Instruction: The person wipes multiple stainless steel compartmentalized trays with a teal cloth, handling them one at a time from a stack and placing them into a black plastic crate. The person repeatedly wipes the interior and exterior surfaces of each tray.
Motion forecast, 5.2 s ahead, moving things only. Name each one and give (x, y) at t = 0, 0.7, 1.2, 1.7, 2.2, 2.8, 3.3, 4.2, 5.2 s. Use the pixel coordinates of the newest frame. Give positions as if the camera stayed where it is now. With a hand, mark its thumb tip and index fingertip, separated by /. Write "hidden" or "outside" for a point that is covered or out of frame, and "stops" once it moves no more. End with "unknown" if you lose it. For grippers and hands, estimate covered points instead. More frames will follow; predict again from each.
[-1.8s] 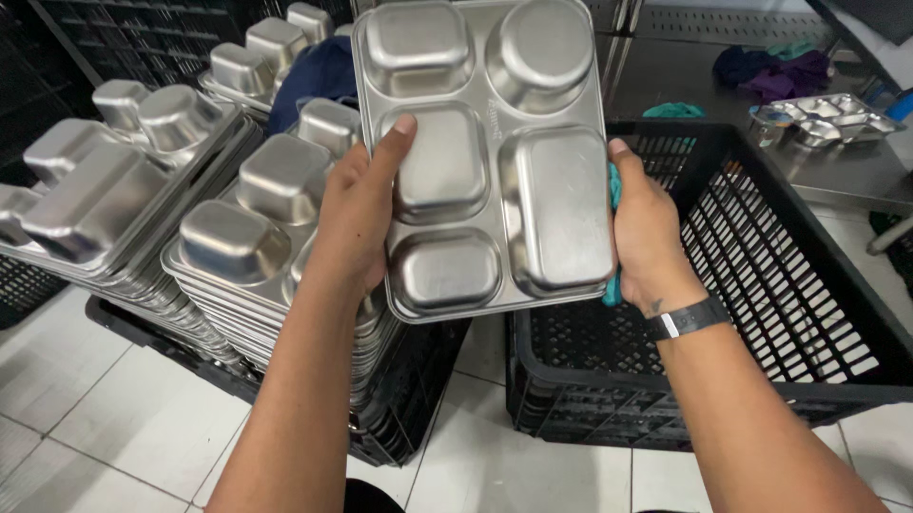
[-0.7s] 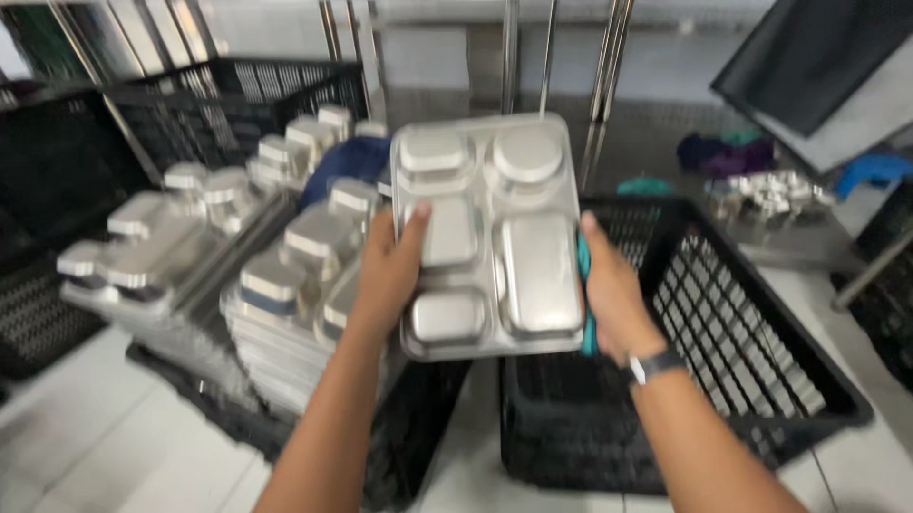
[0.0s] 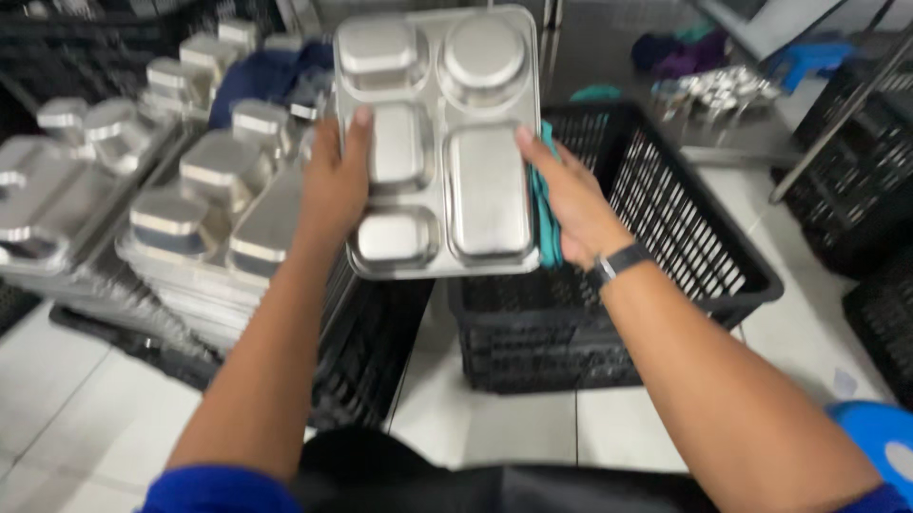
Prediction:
steel compartment tray: (438, 143) (478, 163) (443, 130) (441, 148) (465, 137) (432, 155) (461, 160) (470, 111) (499, 158)
teal cloth: (545, 200) (573, 166) (473, 176) (493, 183) (475, 157) (617, 119) (525, 166) (461, 229) (582, 122)
left hand: (362, 122)/(352, 130) (380, 120)/(436, 131) (392, 149)/(413, 141) (369, 88)/(411, 117) (430, 163)/(463, 165) (361, 161)/(413, 167) (413, 179)/(455, 178) (449, 171)/(443, 145) (430, 174)/(439, 188)
right hand: (526, 131)/(500, 138) (582, 126)/(562, 147) (426, 268)/(451, 209) (502, 247)/(504, 204) (456, 229)/(453, 185) (660, 92)/(633, 91) (499, 180)/(502, 185) (461, 231)/(466, 227) (567, 129)/(581, 138)

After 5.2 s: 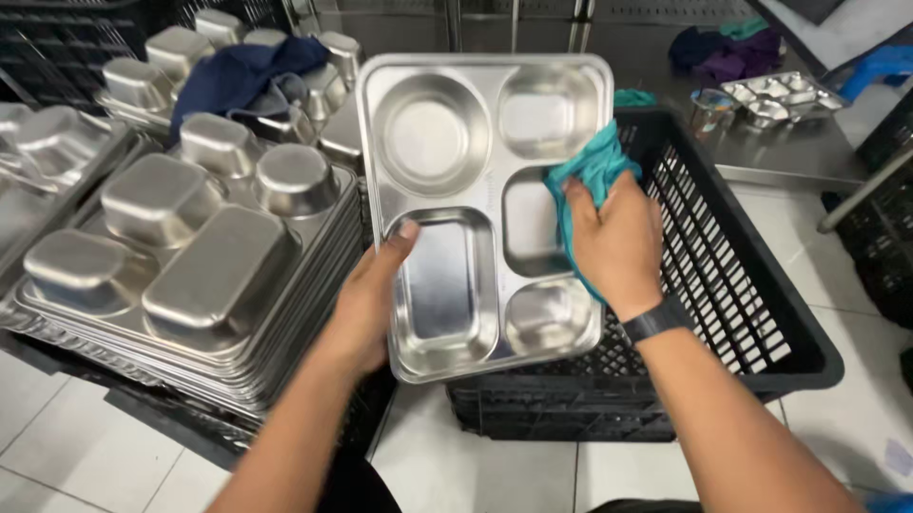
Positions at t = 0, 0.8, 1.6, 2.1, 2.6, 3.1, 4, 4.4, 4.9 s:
steel compartment tray: (488, 217) (452, 176) (456, 181) (442, 312) (420, 202) (431, 195) (456, 209) (454, 212) (449, 183)
teal cloth: (592, 178) (556, 246) (607, 222) (560, 219) (571, 255) (470, 231) (477, 272) (417, 267) (422, 303)
left hand: (399, 239)/(416, 245) (382, 203)/(370, 182) (426, 261)/(421, 224) (363, 325)/(387, 279) (302, 209)/(350, 209) (357, 212)/(373, 193) (383, 233)/(399, 210) (352, 203)/(394, 197) (355, 208)/(369, 192)
right hand: (572, 186)/(590, 196) (553, 232)/(534, 252) (597, 210)/(590, 213) (543, 228)/(535, 208) (560, 219)/(570, 223) (448, 281)/(459, 258) (476, 270)/(464, 262) (430, 281)/(427, 243) (383, 340)/(390, 300)

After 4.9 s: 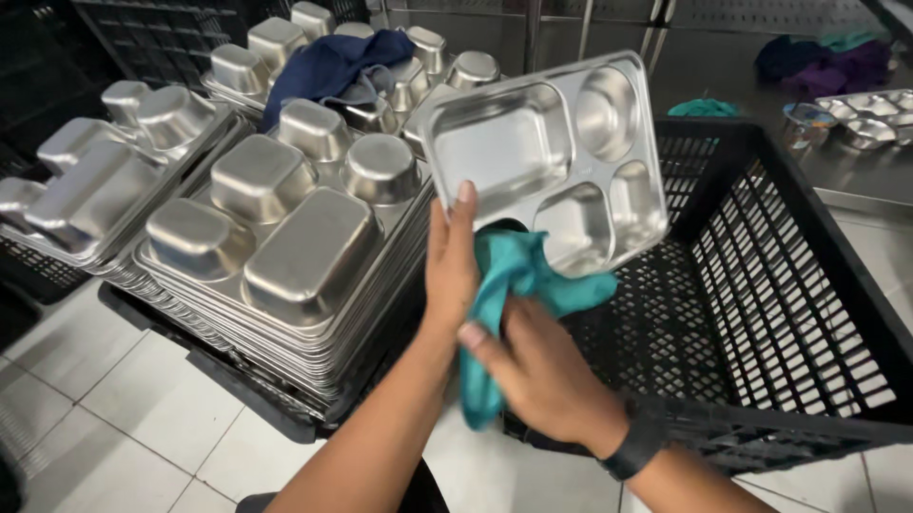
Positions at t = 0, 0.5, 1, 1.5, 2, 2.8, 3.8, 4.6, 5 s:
steel compartment tray: (545, 178) (562, 197) (557, 194) (536, 188) (539, 242) (517, 272) (530, 276) (522, 274) (522, 276)
teal cloth: (514, 292) (575, 267) (569, 262) (635, 249) (708, 184) (602, 248) (530, 246) (528, 260) (521, 240)
left hand: (456, 194)/(460, 181) (452, 180)/(466, 184) (480, 194)/(486, 184) (443, 182)/(463, 178) (456, 220)/(465, 213) (459, 259)/(471, 261) (485, 260)/(495, 240) (437, 252)/(457, 262) (455, 258)/(463, 256)
right hand: (476, 323)/(479, 286) (583, 325)/(543, 284) (536, 328)/(548, 250) (633, 275)/(645, 221) (676, 196)/(680, 216) (606, 278)/(593, 258) (525, 261)/(533, 238) (488, 312)/(522, 274) (534, 282)/(508, 239)

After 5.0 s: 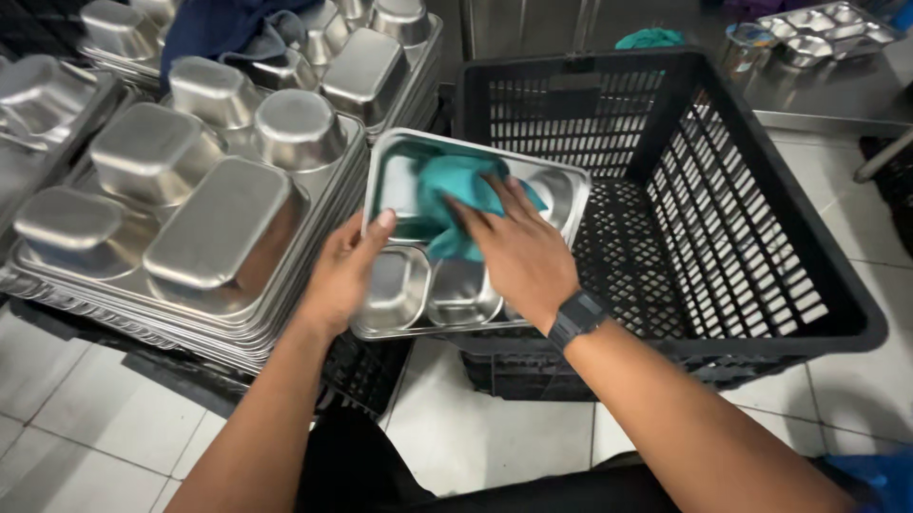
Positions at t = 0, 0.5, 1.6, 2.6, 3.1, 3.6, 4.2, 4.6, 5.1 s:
steel compartment tray: (468, 235) (494, 237) (568, 125) (493, 61) (534, 169) (577, 170) (664, 156) (638, 185) (544, 247)
teal cloth: (459, 197) (467, 255) (623, 198) (533, 247) (636, 231) (616, 237) (692, 222) (667, 245) (577, 297)
black plastic crate: (659, 221) (659, 221) (659, 221) (659, 221) (659, 221) (625, 214) (722, 236) (706, 219) (641, 238)
left hand: (390, 223)/(403, 219) (432, 218)/(446, 208) (466, 159)/(468, 140) (425, 129)/(432, 111) (439, 132)/(448, 165) (471, 221)/(460, 211) (701, 332)/(661, 326) (563, 312)/(556, 281) (544, 372)/(533, 365)
right hand: (478, 241)/(446, 196) (465, 242)/(466, 225) (661, 180)/(631, 176) (567, 245)/(564, 246) (620, 226)/(624, 213) (611, 199)/(613, 214) (697, 192)/(701, 213) (670, 217)/(673, 232) (572, 288)/(572, 285)

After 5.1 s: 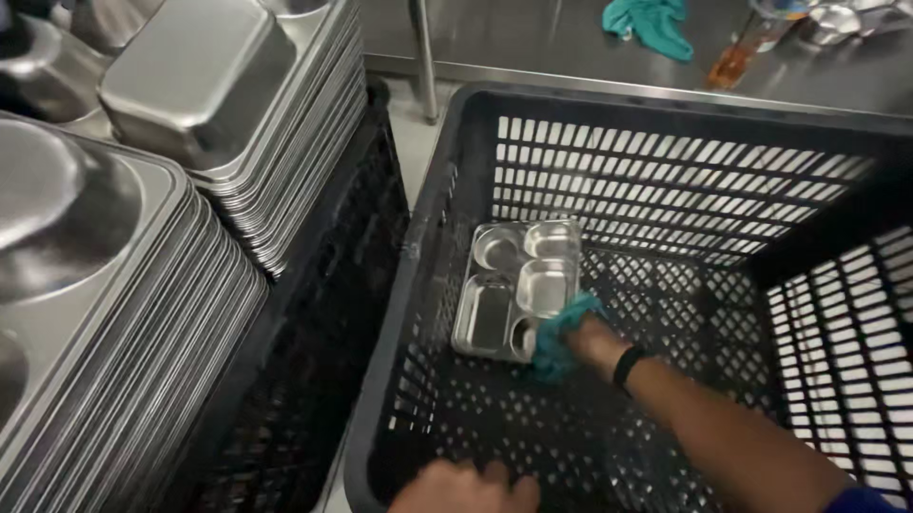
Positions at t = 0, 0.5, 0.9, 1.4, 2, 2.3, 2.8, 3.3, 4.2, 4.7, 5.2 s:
steel compartment tray: (519, 288) (516, 298) (519, 280) (460, 335) stops
steel compartment tray: (43, 256) (43, 256) (43, 256) (43, 256) (43, 256) outside outside (353, 189) (413, 162) (365, 135) (372, 122)
teal cloth: (559, 336) (569, 368) (577, 369) (539, 267) (491, 388) (415, 422) (455, 402) (672, 349) (549, 357) (552, 377) (381, 485)
black plastic crate: (656, 313) (648, 322) (638, 304) (642, 322) outside stops
left hand: (518, 508)/(503, 492) (507, 509)/(485, 498) (508, 510)/(496, 492) outside/(484, 477) (220, 473)/(209, 437) (30, 435)/outside unknown
right hand: (554, 326)/(554, 320) (586, 330)/(592, 330) (573, 360)/(556, 352) (541, 246)/(557, 251) (494, 364)/(495, 330) (414, 434)/(430, 405) (473, 347)/(468, 337) (796, 284)/(710, 252) (645, 270)/(591, 251) (593, 347)/(534, 374) (407, 498)/(397, 447)

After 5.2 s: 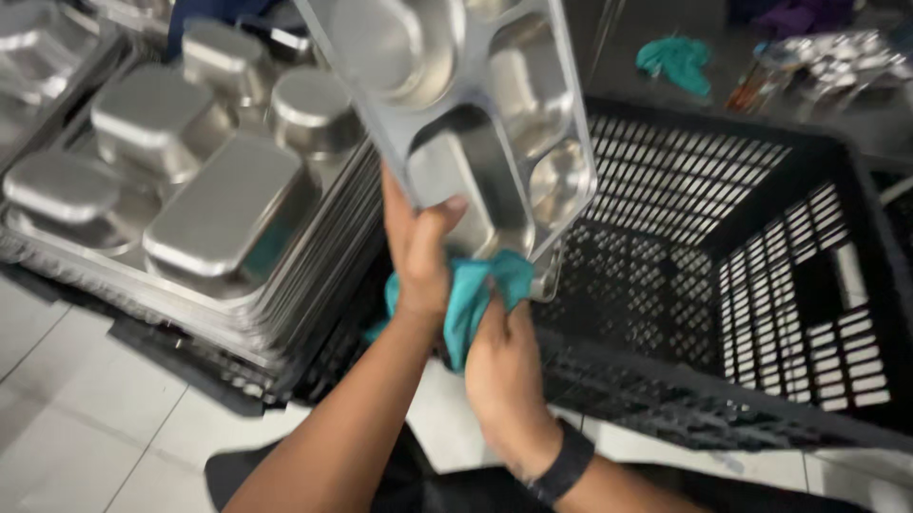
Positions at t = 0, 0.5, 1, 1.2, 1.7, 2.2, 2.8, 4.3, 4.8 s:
steel compartment tray: (456, 107) (540, 180) (484, 166) (437, 134) (510, 181) (495, 147) (401, 161) (493, 184) (490, 178)
teal cloth: (478, 296) (640, 169) (524, 209) (513, 230) (470, 235) (487, 185) (526, 226) (506, 286) (503, 270)
left hand: (456, 208)/(428, 138) (463, 235)/(479, 176) (410, 183)/(437, 164) (401, 188)/(406, 133) (435, 209)/(458, 179) (466, 221)/(472, 182) (309, 164)/(381, 168) (417, 187)/(453, 174) (407, 193)/(432, 173)
right hand: (498, 294)/(485, 283) (662, 139)/(650, 132) (447, 315)/(463, 247) (427, 325)/(439, 275) (478, 252)/(483, 235) (493, 210)/(488, 193) (486, 324)/(487, 262) (507, 255)/(504, 226) (484, 268)/(486, 261)

